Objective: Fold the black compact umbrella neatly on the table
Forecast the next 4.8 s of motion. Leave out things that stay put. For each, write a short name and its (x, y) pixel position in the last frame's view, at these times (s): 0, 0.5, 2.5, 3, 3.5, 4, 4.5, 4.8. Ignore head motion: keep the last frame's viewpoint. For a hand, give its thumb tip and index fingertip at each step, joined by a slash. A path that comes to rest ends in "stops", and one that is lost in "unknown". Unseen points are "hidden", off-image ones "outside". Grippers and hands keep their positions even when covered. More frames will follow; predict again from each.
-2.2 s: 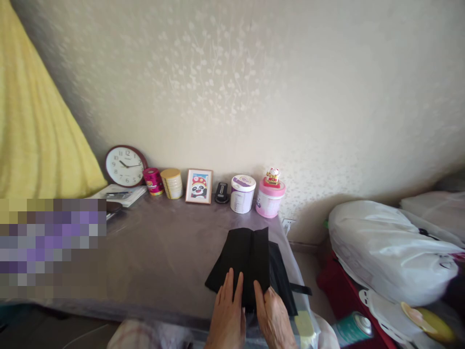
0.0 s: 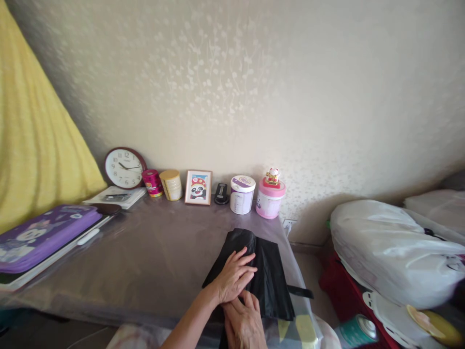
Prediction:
left hand: (253, 272)/(261, 272) (232, 244)/(233, 236) (239, 299)/(240, 273) (234, 297)/(237, 275) (224, 303)/(230, 292) (258, 278)/(269, 277) (247, 248)/(253, 243) (237, 241)/(238, 231)
right hand: (228, 312)/(217, 303) (230, 312)/(217, 304) (264, 295)/(267, 279) (244, 289)/(245, 268) (232, 294)/(229, 275) (230, 302)/(220, 289) (228, 305)/(214, 294) (227, 305)/(214, 298)

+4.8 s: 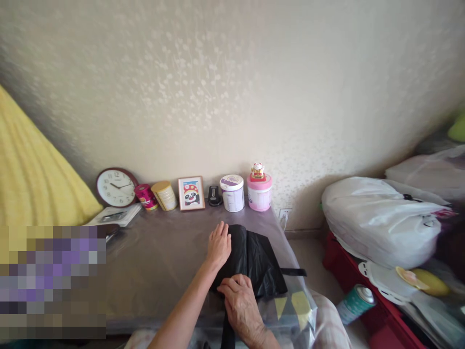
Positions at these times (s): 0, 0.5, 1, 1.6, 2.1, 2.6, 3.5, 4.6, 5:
black compact umbrella: (240, 264) (240, 266) (241, 267) (241, 270) (261, 274) (240, 265) (241, 273) (238, 271) (236, 274)
left hand: (231, 235)/(231, 226) (241, 265)/(237, 250) (239, 302)/(228, 263) (232, 297)/(222, 260) (229, 319)/(227, 262) (228, 301)/(212, 265) (233, 307)/(222, 269) (235, 310)/(228, 274) (217, 313)/(225, 312)
right hand: (227, 294)/(213, 289) (235, 315)/(218, 316) (265, 304)/(253, 303) (259, 314)/(249, 314) unknown

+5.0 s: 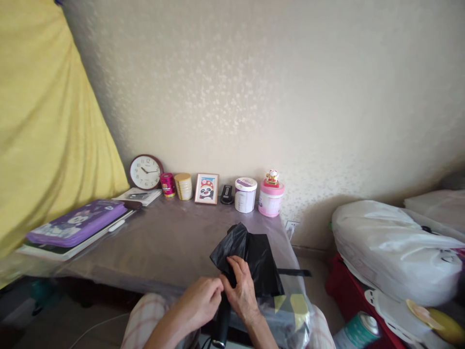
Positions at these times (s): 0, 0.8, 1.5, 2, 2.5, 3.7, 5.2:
left hand: (222, 289)/(228, 291) (248, 257)/(252, 253) (237, 223)/(239, 220) (242, 255)/(247, 252) (241, 278)/(239, 253) (235, 279)/(232, 255) (250, 267)/(258, 268)
right hand: (227, 276)/(226, 259) (227, 281)/(219, 269) (227, 281)/(220, 271) (220, 285)/(210, 282) (273, 272)/(274, 262) (243, 269)/(244, 264) (226, 291)/(214, 276)

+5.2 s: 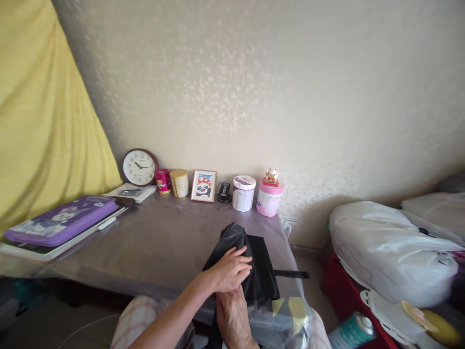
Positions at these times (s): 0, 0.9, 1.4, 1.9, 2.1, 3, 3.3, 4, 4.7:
left hand: (248, 269)/(255, 270) (241, 251)/(245, 247) (232, 278)/(232, 255) (230, 280)/(226, 254) (231, 280)/(228, 255) (227, 274)/(230, 257) (223, 271)/(232, 260) (239, 263)/(248, 258) (224, 229)/(228, 226)
right hand: (222, 295)/(210, 279) (221, 296)/(207, 287) (268, 274)/(266, 264) (265, 273)/(269, 264) (261, 274)/(263, 264) (237, 263)/(235, 255) (227, 274)/(225, 268) (220, 295)/(208, 277) (222, 295)/(208, 288)

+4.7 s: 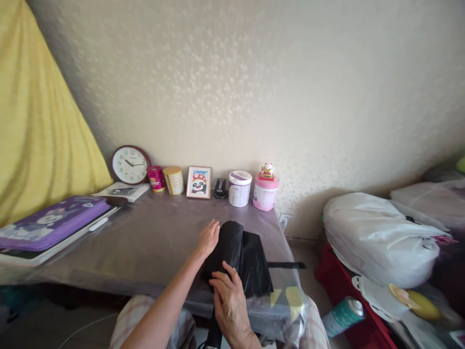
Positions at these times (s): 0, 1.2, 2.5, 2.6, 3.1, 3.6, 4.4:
left hand: (221, 225)/(225, 222) (231, 276)/(231, 253) (219, 268)/(220, 246) (214, 267)/(216, 245) (229, 254)/(237, 247) (234, 238)/(241, 237) (225, 259)/(234, 249)
right hand: (221, 290)/(207, 283) (263, 265)/(267, 254) (226, 271)/(224, 262) (223, 275)/(220, 264) (214, 283)/(204, 279) (216, 284)/(205, 279) (228, 280)/(221, 279)

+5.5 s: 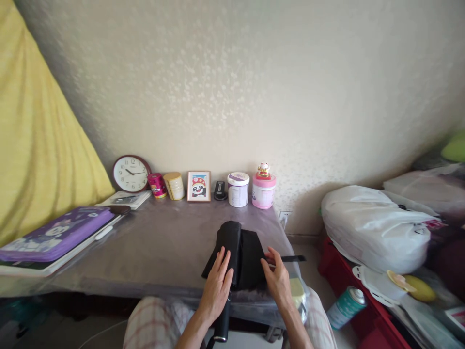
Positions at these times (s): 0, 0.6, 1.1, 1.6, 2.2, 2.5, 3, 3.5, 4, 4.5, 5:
left hand: (230, 269)/(229, 251) (230, 269)/(230, 251) (224, 266)/(226, 251) (236, 256)/(243, 245) (233, 236)/(239, 232) (230, 230)/(234, 223) (227, 255)/(233, 246) (229, 270)/(226, 250) unknown
right hand: (264, 258)/(267, 248) (244, 258)/(244, 249) (230, 267)/(225, 259) (225, 278)/(219, 268) (224, 277)/(218, 272) (224, 278)/(217, 272) (225, 278)/(218, 281) (263, 261)/(263, 251) (263, 263)/(261, 253) (262, 258)/(261, 251) (243, 261)/(245, 252)

